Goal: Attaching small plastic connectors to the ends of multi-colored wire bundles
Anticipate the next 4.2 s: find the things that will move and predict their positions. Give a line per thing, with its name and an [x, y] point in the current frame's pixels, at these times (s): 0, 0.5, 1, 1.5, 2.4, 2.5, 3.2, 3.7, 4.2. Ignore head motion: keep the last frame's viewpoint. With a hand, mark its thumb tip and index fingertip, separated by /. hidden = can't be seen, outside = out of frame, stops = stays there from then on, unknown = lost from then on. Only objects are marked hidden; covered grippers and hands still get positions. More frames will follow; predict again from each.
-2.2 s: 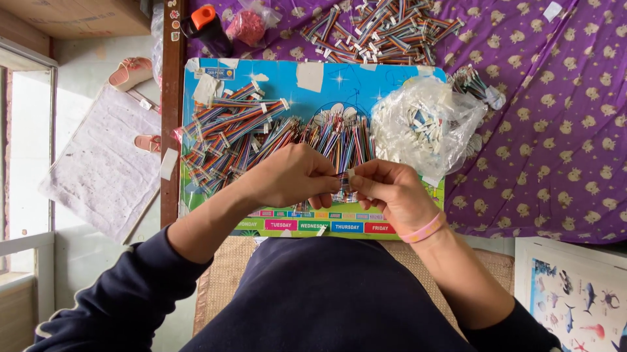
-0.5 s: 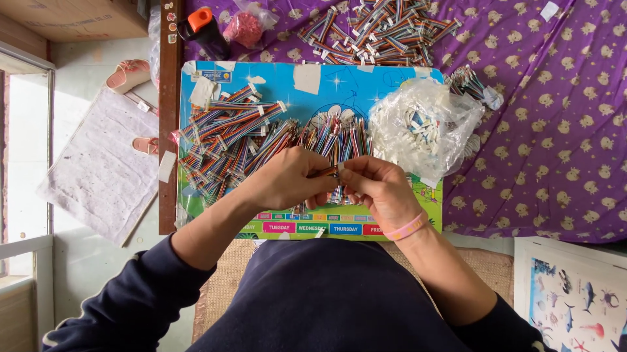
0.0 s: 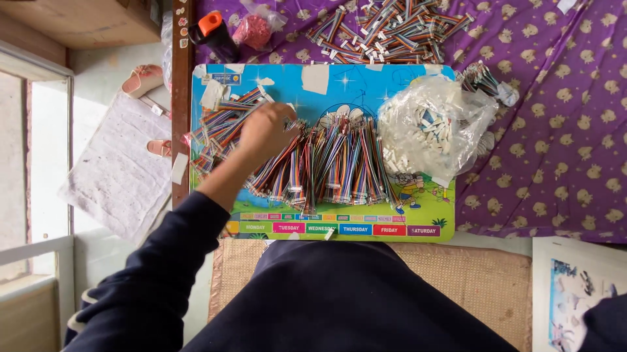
multi-colored wire bundle: [386, 176] [386, 176] [390, 169] [402, 180] [352, 115] [352, 111] [335, 147] [331, 184] [320, 192]
left hand: [297, 132]/[294, 123] [376, 187]/[375, 180] [387, 209]/[393, 194] [413, 189]/[417, 187] [377, 160]/[381, 160] [373, 151]/[379, 157] [335, 110]/[344, 114] [364, 161]/[361, 171] [355, 164]/[353, 177]
right hand: [568, 103]/[557, 90] [574, 102]/[561, 94] [553, 158]/[538, 149] unknown

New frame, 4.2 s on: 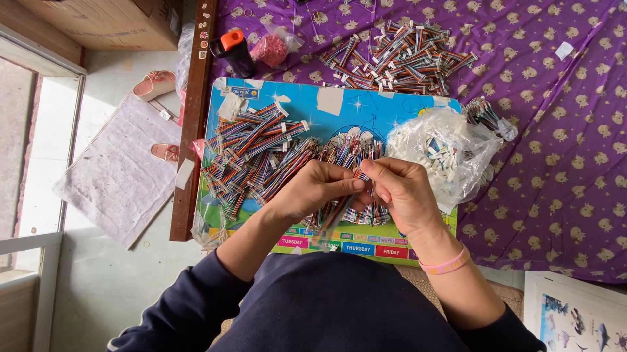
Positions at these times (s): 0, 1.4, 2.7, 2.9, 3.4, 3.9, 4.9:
multi-colored wire bundle: [339, 207] [309, 211] [312, 207] [310, 207] [314, 201] [324, 186] hidden
left hand: [369, 184]/[366, 196] [353, 206]/[353, 210] [351, 204]/[347, 210] [351, 203]/[346, 211] [346, 204]/[341, 215] [346, 186]/[336, 199] [356, 191]/[351, 191]
right hand: [366, 162]/[362, 166] [371, 195]/[360, 186] [363, 195]/[358, 190] [358, 197]/[354, 192] [351, 197]/[347, 195] [359, 185]/[357, 180] [404, 221]/[407, 230]

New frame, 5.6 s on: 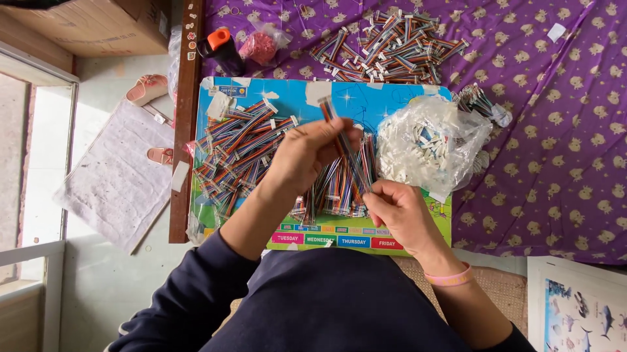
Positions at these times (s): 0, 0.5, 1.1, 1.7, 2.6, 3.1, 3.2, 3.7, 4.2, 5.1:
multi-colored wire bundle: [348, 154] [346, 199] [341, 198] [327, 194] [328, 188] [316, 203] [316, 203] [309, 205] [300, 202] [300, 200]
small white plastic connector: hidden hidden hidden hidden hidden [353, 172] [354, 175] [355, 185] stops
left hand: [344, 122]/[354, 127] [371, 173]/[366, 185] [368, 171]/[367, 180] [363, 166]/[365, 176] [360, 167]/[363, 177] [354, 189]/[353, 197] [352, 188]/[352, 197] [349, 195]/[349, 203] [347, 197]/[345, 205] [345, 199]/[345, 203]
right hand: [363, 198]/[360, 209] [367, 148]/[362, 164] [366, 139]/[356, 160] [361, 145]/[358, 162] [369, 150]/[361, 165] [357, 188]/[347, 167] [358, 189]/[349, 174] [358, 192]/[348, 182] stops

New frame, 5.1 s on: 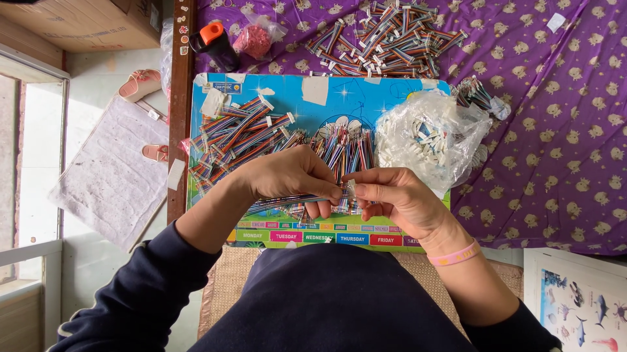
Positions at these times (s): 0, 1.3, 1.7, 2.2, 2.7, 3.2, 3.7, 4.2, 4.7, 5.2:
multi-colored wire bundle: [297, 200] [302, 201] [303, 204] [303, 213] [312, 205] [314, 202] [311, 200] [316, 192] [318, 187] [267, 150]
left hand: [342, 200]/[342, 204] [342, 204]/[340, 210] [340, 192]/[339, 197] [346, 196]/[335, 201] [347, 191]/[331, 199] [343, 190]/[338, 205] [340, 193]/[331, 209] [344, 191]/[336, 208] [347, 187]/[334, 199] [301, 147]/[298, 147]
right hand: [360, 192]/[348, 179] [348, 195]/[345, 191] [356, 195]/[350, 189] [363, 197]/[354, 194] [363, 194]/[358, 191] [358, 189]/[354, 184] [351, 197]/[347, 190] [356, 188]/[353, 183] [356, 183]/[355, 178] [405, 146]/[400, 142]

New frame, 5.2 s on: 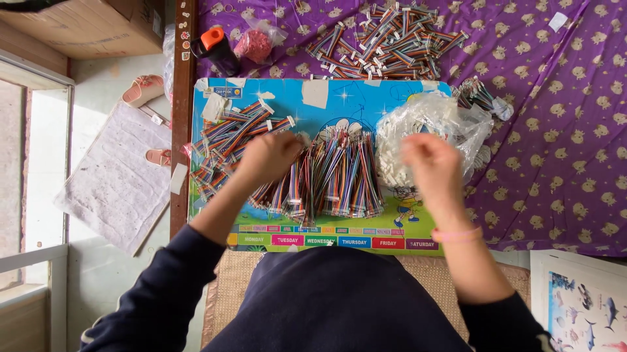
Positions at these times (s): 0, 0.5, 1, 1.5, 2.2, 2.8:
multi-colored wire bundle: hidden [373, 174] [369, 167] [349, 127] [356, 126] [328, 148]
handful of white plastic connectors: hidden [421, 141] [435, 142] [422, 148] [377, 193] [376, 200]
left hand: [300, 150]/[298, 150] [347, 184]/[349, 174] [380, 203]/[375, 198] [339, 161]/[342, 142] [363, 173]/[369, 181] [331, 124]/[339, 135]
right hand: [405, 148]/[400, 144] [405, 160]/[409, 150] [440, 124]/[430, 127] [423, 134]/[412, 122] [355, 182]/[350, 188] [349, 200]/[345, 205]

